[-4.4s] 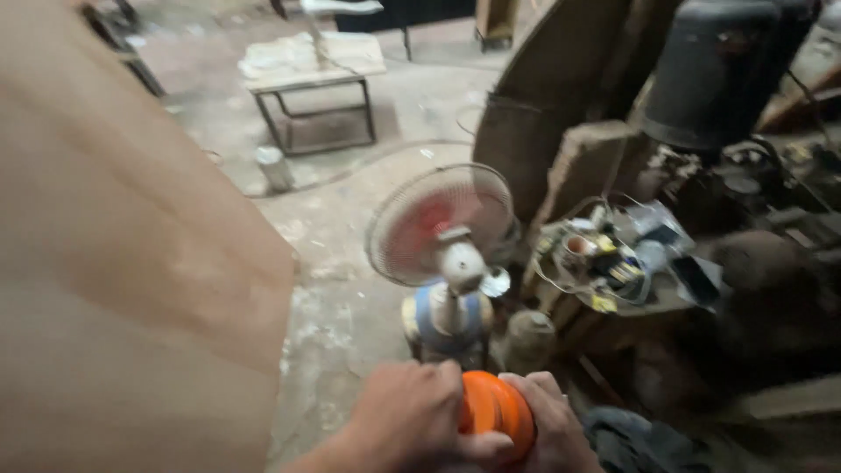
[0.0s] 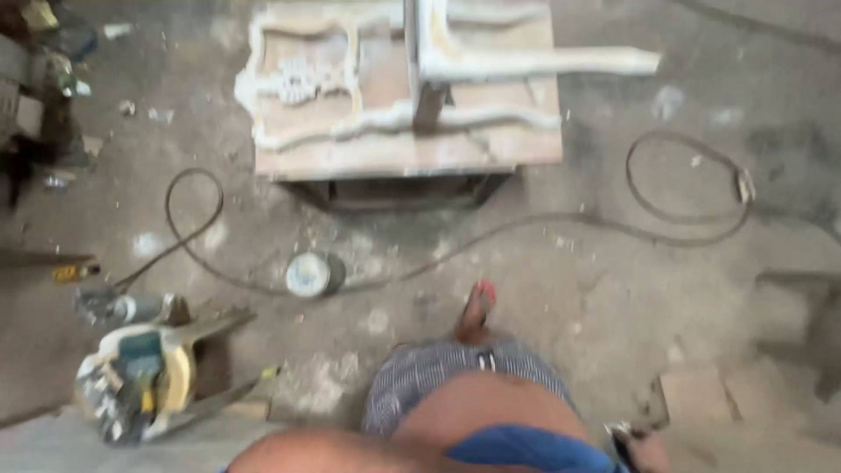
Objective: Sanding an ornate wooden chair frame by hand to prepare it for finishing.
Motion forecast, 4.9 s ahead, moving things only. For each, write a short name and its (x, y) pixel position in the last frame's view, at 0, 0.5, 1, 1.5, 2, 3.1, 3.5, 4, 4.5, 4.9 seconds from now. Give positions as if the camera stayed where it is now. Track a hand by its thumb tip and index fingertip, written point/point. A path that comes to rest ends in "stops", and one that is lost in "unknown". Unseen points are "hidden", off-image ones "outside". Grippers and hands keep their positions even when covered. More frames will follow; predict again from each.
folded worn sandpaper: (622, 438) (656, 127) (497, 60) (468, 64) (454, 35) (478, 2) (459, 30) outside (559, 80) (615, 40)
dark sandpaper strip: hidden hidden hidden hidden hidden hidden hidden hidden (547, 101) (606, 67)
left hand: outside (432, 210)/(418, 190) (412, 10)/(396, 3) (406, 16)/(402, 12) (408, 5)/(403, 1) (408, 6)/outside (408, 6)/(404, 1) (412, 4)/outside (554, 81)/(546, 85) (618, 61)/(607, 57)
right hand: (616, 422)/(621, 429) (641, 127)/(644, 124) (483, 60)/(496, 58) (459, 64)/(467, 60) (439, 36)/(455, 39) (458, 16)/(469, 11) (446, 32)/(460, 36) outside (554, 76)/(553, 89) (614, 46)/(602, 47)

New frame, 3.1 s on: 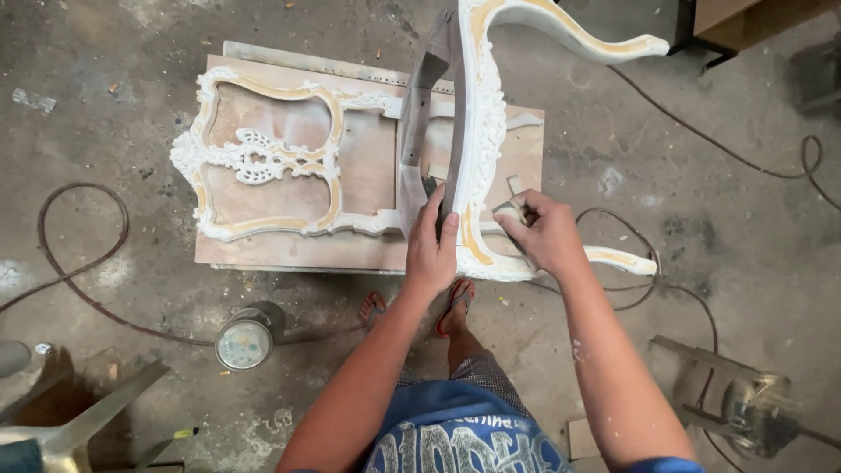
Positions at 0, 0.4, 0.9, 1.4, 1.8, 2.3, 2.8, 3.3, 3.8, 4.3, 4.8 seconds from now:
folded worn sandpaper: (523, 210) (492, 218) (560, 222) (600, 341) (654, 307) hidden hidden hidden hidden (711, 299) (600, 331)
dark sandpaper strip: hidden hidden hidden (599, 367) (667, 341) (578, 262) (577, 265) (576, 267) (575, 270) (626, 288) (601, 321)
left hand: (453, 213)/(443, 186) (453, 213)/(442, 186) (460, 217)/(444, 180) (598, 349)/(585, 336) (656, 338)/(642, 316) (573, 267)/(562, 263) (579, 263)/(565, 261) (578, 267)/(563, 263) (579, 269)/(567, 263) (620, 295)/(613, 302) (583, 340)/(578, 306)
right hand: (499, 218)/(510, 212) (479, 219)/(491, 221) (547, 217)/(546, 213) (598, 343)/(590, 342) (655, 321)/(641, 310) (664, 223)/(668, 213) (635, 223)/(646, 215) (639, 222)/(645, 219) (638, 223)/(645, 219) (696, 277)/(705, 282) (598, 340)/(593, 339)

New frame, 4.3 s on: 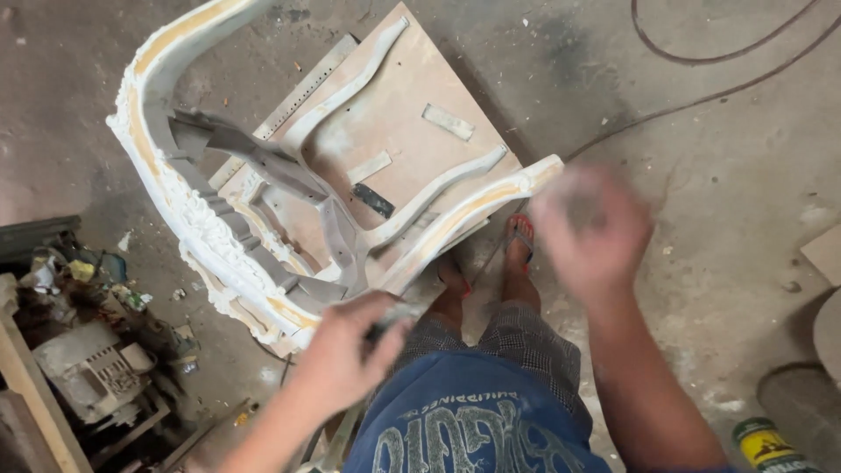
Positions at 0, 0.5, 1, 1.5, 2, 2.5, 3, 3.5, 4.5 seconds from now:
folded worn sandpaper: (582, 210) (495, 313) (483, 305) (474, 300) (465, 309) (411, 333) (409, 351) (403, 394) (413, 330)
dark sandpaper strip: (392, 322) (485, 312) (489, 324) (483, 311) (487, 298) (455, 201) stops
left hand: (407, 320)/(417, 323) (480, 333)/(475, 281) (488, 317)/(471, 274) (488, 299)/(456, 272) (473, 308)/(458, 279) (418, 309)/(400, 293) (418, 331)/(416, 320) (415, 371)/(410, 380) (438, 325)/(431, 291)
right hand: (545, 189)/(553, 194) (483, 336)/(496, 323) (481, 305)/(495, 308) (471, 295)/(476, 295) (467, 296)/(469, 293) (468, 267)/(472, 266) (415, 319)/(414, 321) (424, 352)/(428, 361) (531, 246)/(549, 226)

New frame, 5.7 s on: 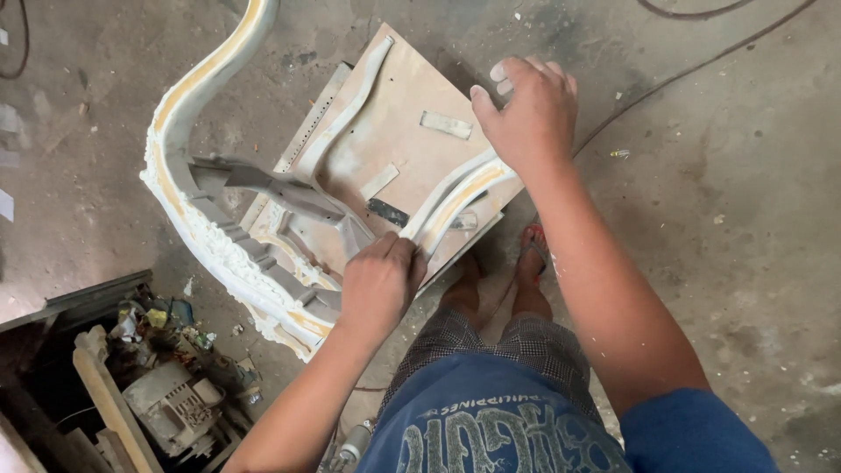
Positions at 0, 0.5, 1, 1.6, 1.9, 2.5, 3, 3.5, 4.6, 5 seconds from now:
folded worn sandpaper: hidden (440, 228) hidden hidden hidden hidden hidden hidden (424, 264) (490, 284)
left hand: (418, 249)/(402, 267) (437, 228)/(423, 234) (430, 235)/(416, 246) (443, 225)/(426, 233) (446, 221)/(430, 231) (451, 214)/(435, 223) (453, 211)/(435, 228) (455, 209)/(440, 223) (398, 284)/(389, 279) (478, 317)/(474, 330)
right hand: (478, 89)/(496, 83) (478, 89)/(493, 84) (476, 89)/(493, 82) (476, 94)/(492, 84) (476, 95)/(494, 85) (475, 95)/(493, 86) (475, 95)/(493, 88) (475, 96)/(496, 91) (538, 205)/(539, 177) (484, 272)/(481, 266)

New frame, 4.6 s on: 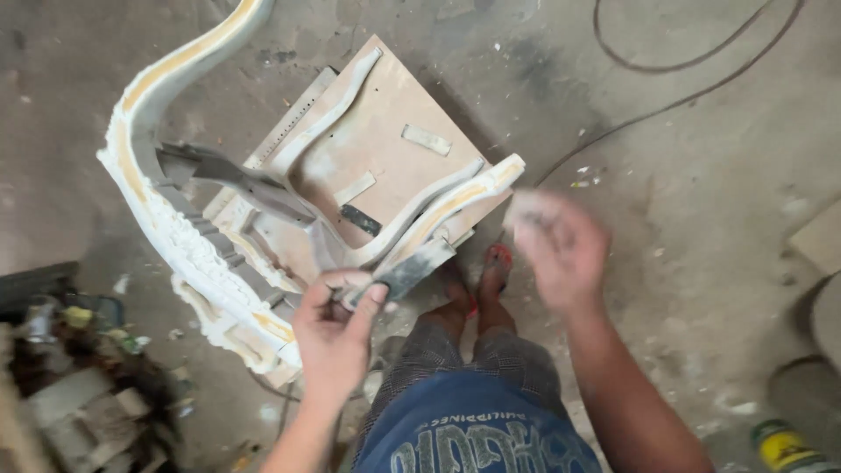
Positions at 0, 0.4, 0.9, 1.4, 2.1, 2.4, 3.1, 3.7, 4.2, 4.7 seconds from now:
folded worn sandpaper: (410, 271) (470, 296) (525, 283) (505, 178) (473, 198) (466, 199) (458, 203) (446, 208) stops
left hand: (383, 289)/(374, 283) (456, 327)/(451, 339) (491, 296)/(498, 300) (432, 270)/(413, 263) (412, 272)/(365, 254) stops
right hand: (521, 224)/(523, 198) (465, 283)/(462, 278) (506, 292)/(504, 291) (494, 186)/(500, 172) (464, 197)/(487, 186) (460, 197)/(481, 187) (451, 201)/(467, 198) (440, 206)/(453, 202) (434, 212)/(451, 209) (436, 213)/(455, 208)

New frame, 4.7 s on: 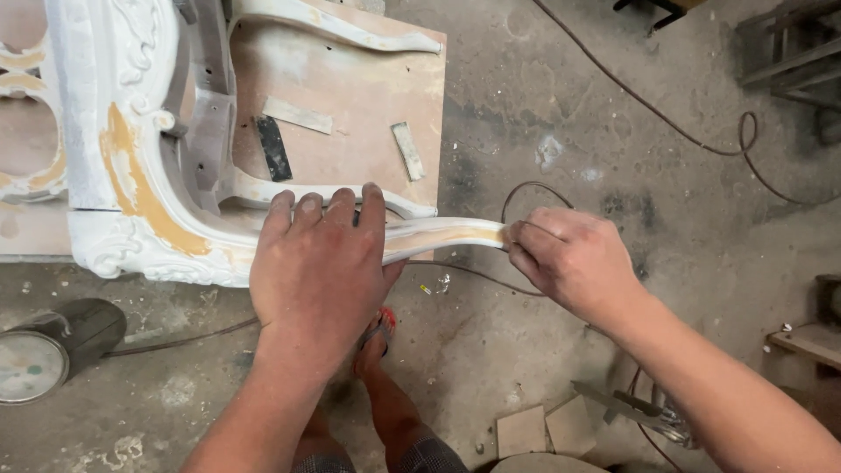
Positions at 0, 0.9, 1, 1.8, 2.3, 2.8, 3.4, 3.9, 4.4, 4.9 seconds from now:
folded worn sandpaper: (507, 236) (498, 235) (513, 241) (506, 239) (679, 293) (566, 326) (546, 252) (517, 240) (507, 238) (537, 231)
left hand: (399, 260)/(367, 191) (404, 258)/(369, 188) (404, 254)/(367, 188) (407, 261)/(368, 188) (537, 336)/(530, 298) (545, 330)/(546, 315) (313, 181)/(289, 149) (335, 191)/(299, 177) (342, 193)/(303, 164) (341, 182)/(302, 171)
right hand: (503, 233)/(527, 245) (495, 240)/(504, 232) (510, 240)/(526, 240) (506, 240)/(513, 234) (685, 270)/(687, 266) (553, 354)/(544, 305) (543, 241)/(558, 244) (515, 232)/(549, 246) (508, 225)/(544, 243) (523, 236)/(536, 230)

